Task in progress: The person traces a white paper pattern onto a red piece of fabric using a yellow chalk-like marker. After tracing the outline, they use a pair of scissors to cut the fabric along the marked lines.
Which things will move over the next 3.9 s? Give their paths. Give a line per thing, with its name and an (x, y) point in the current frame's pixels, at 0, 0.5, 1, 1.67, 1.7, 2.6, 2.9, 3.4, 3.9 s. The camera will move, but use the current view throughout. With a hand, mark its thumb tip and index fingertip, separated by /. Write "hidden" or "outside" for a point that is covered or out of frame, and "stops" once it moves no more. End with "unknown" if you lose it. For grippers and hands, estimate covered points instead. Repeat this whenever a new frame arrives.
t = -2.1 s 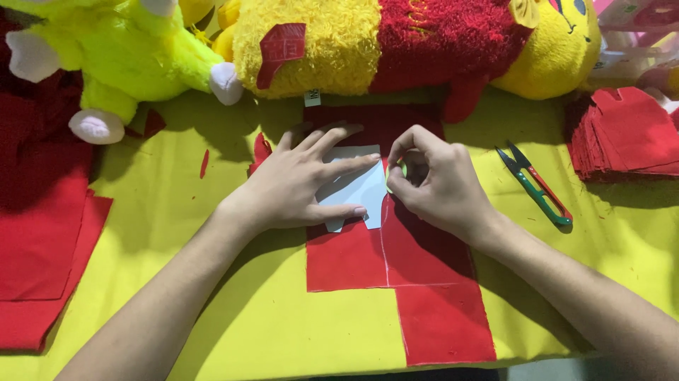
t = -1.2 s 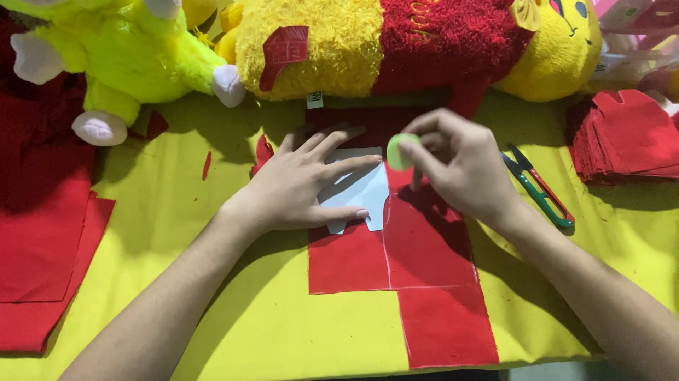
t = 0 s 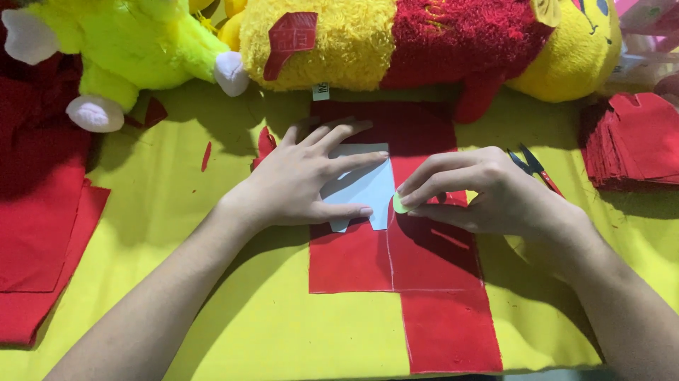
yellow-green tailor's chalk: (401, 202) (398, 203) (397, 206) (394, 220) (394, 220) (452, 143) (412, 184) (378, 225) (372, 229)
right hand: (412, 217)/(405, 207) (407, 215)/(402, 207) (406, 215)/(401, 210) (404, 232)/(400, 225) (405, 233)/(400, 226) (463, 132)/(459, 131) (412, 178)/(415, 171) (382, 230)/(387, 223) (378, 234)/(381, 229)

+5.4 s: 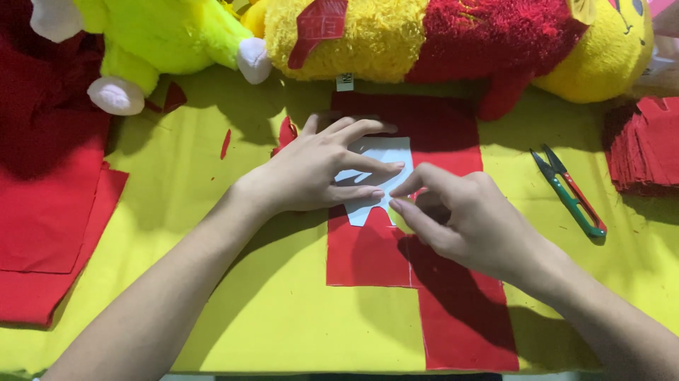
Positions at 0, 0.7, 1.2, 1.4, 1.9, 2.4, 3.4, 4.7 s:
yellow-green tailor's chalk: hidden hidden hidden hidden (369, 197) (388, 189) (380, 202) (353, 231)
left hand: (381, 197)/(402, 174) (380, 199)/(398, 175) (374, 194)/(399, 176) (374, 194)/(397, 177) (374, 193)/(393, 177) (373, 177)/(396, 155) (370, 193)/(382, 176) (371, 195)/(381, 175)
right hand: (395, 208)/(400, 208) (385, 214)/(393, 210) (379, 204)/(397, 204) (385, 207)/(376, 206) (376, 205)/(364, 189) (404, 184)/(392, 180) (392, 202)/(375, 197) (376, 231)/(355, 227)

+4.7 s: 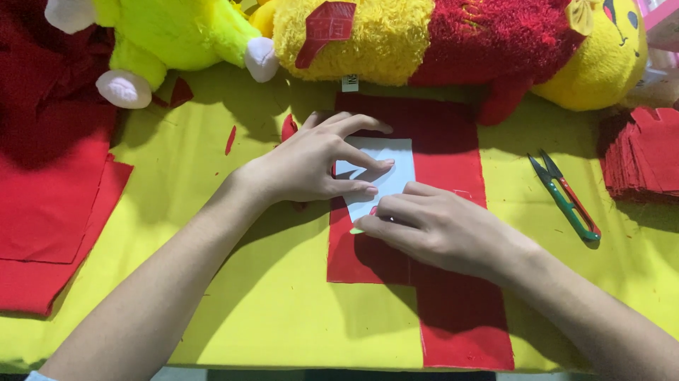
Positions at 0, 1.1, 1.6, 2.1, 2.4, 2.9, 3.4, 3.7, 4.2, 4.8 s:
yellow-green tailor's chalk: (358, 230) (364, 201) (356, 207) (350, 213) (343, 199) hidden hidden hidden (380, 176) (371, 186)
left hand: (375, 195)/(384, 176) (372, 186)/(381, 165) (364, 184)/(385, 164) (364, 187)/(383, 165) (364, 181)/(385, 164) (366, 169)/(383, 167) (363, 172)/(378, 171) (363, 173)/(380, 169) (366, 172)/(380, 163) (363, 167)/(379, 164)
right hand: (380, 230)/(359, 226) (381, 208)/(366, 200) (356, 215)/(359, 201) (351, 219)/(353, 208) (346, 210)/(350, 203) (347, 199)/(356, 207) (341, 198)/(347, 209) (332, 194)/(335, 196) (394, 177)/(388, 171) (385, 187)/(376, 179)

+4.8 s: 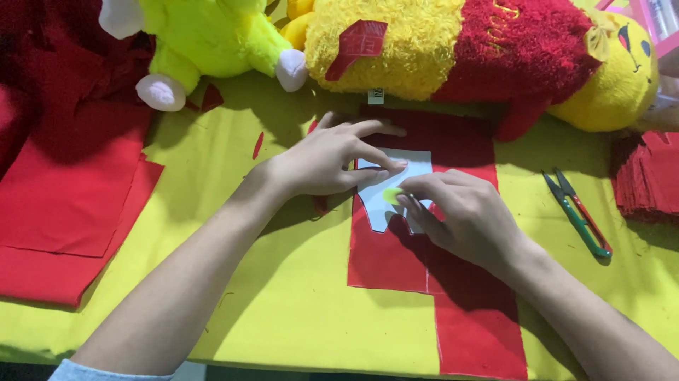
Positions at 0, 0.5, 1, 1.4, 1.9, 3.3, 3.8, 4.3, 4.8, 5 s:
yellow-green tailor's chalk: (394, 196) (414, 158) (424, 152) (425, 164) (415, 179) stops
left hand: (386, 177)/(400, 174) (367, 192)/(370, 189) (449, 250)/(417, 199) (461, 250)/(422, 201) (456, 256)/(415, 206) (460, 259)/(411, 209) (419, 259)/(404, 207) (421, 256)/(401, 203) stops
right hand: (407, 197)/(399, 189) (418, 156)/(418, 153) (429, 147)/(430, 152) (434, 160)/(432, 160) (424, 179)/(424, 171) stops

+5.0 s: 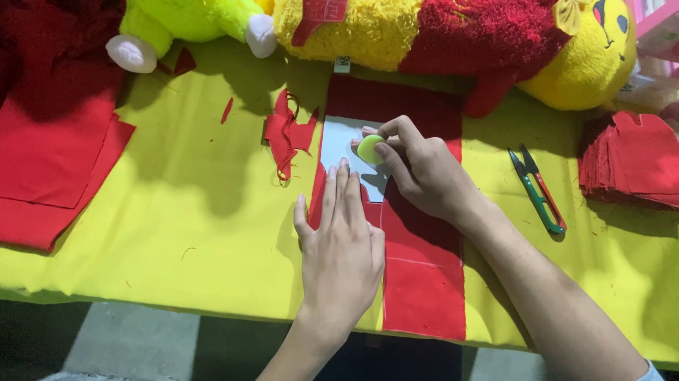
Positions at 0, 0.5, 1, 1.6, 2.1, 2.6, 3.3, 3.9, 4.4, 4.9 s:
yellow-green tailor's chalk: (371, 149) (388, 138) (378, 152) (383, 143) (381, 145) (359, 140) (340, 124) (339, 123) (340, 122) (330, 133)
left hand: (373, 225)/(354, 172) (400, 249)/(384, 194) (359, 230)/(358, 175) (384, 225)/(375, 172) (383, 223)/(373, 171) (394, 220)/(374, 178) (394, 220)/(372, 182) (393, 219)/(371, 178) (393, 220)/(372, 183) (396, 231)/(371, 182)
right hand: (378, 148)/(379, 142) (395, 134)/(398, 132) (383, 149)/(386, 142) (389, 138)/(391, 138) (387, 139)/(389, 137) (371, 144)/(363, 132) (350, 127)/(352, 122) (349, 126)/(353, 120) (349, 125)/(339, 114) (319, 156)/(311, 152)

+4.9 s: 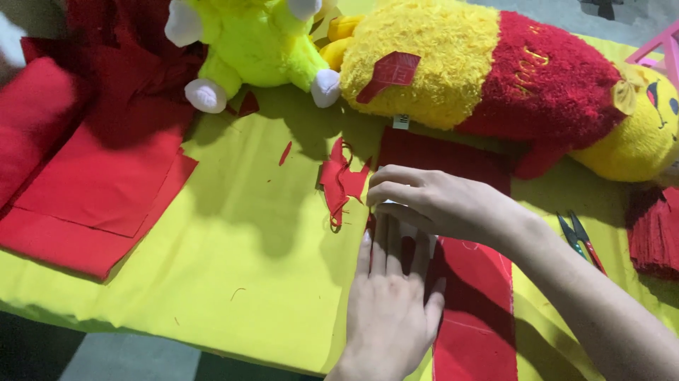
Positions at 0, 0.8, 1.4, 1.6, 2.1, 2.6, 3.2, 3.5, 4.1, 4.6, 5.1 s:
yellow-green tailor's chalk: (387, 187) (371, 202) (397, 166) (405, 154) (423, 166) (466, 164) (451, 171) (447, 171) (379, 159) (513, 178) (519, 193)
white paper pattern: (402, 219) (402, 219) (402, 219) (402, 219) (402, 219) (402, 219) (402, 219) (402, 219) (402, 219) (402, 219) (422, 206)
left hand: (443, 289)/(418, 235) (442, 282)/(421, 243) (445, 281)/(422, 240) (446, 281)/(422, 237) (434, 255)/(412, 210) (424, 248)/(433, 205) (427, 248)/(436, 206) (425, 249)/(436, 206) (436, 252)/(420, 242) (427, 252)/(430, 205) (453, 202)/(445, 163)
right hand: (380, 212)/(371, 206) (381, 206)/(366, 192) (386, 176)/(373, 164) (418, 148)/(409, 149) (435, 153)/(426, 169) (475, 158)/(466, 155) (458, 166)/(452, 162) (457, 168)/(447, 162) (386, 158)/(381, 158) (523, 171)/(512, 162) (524, 190)/(517, 175)

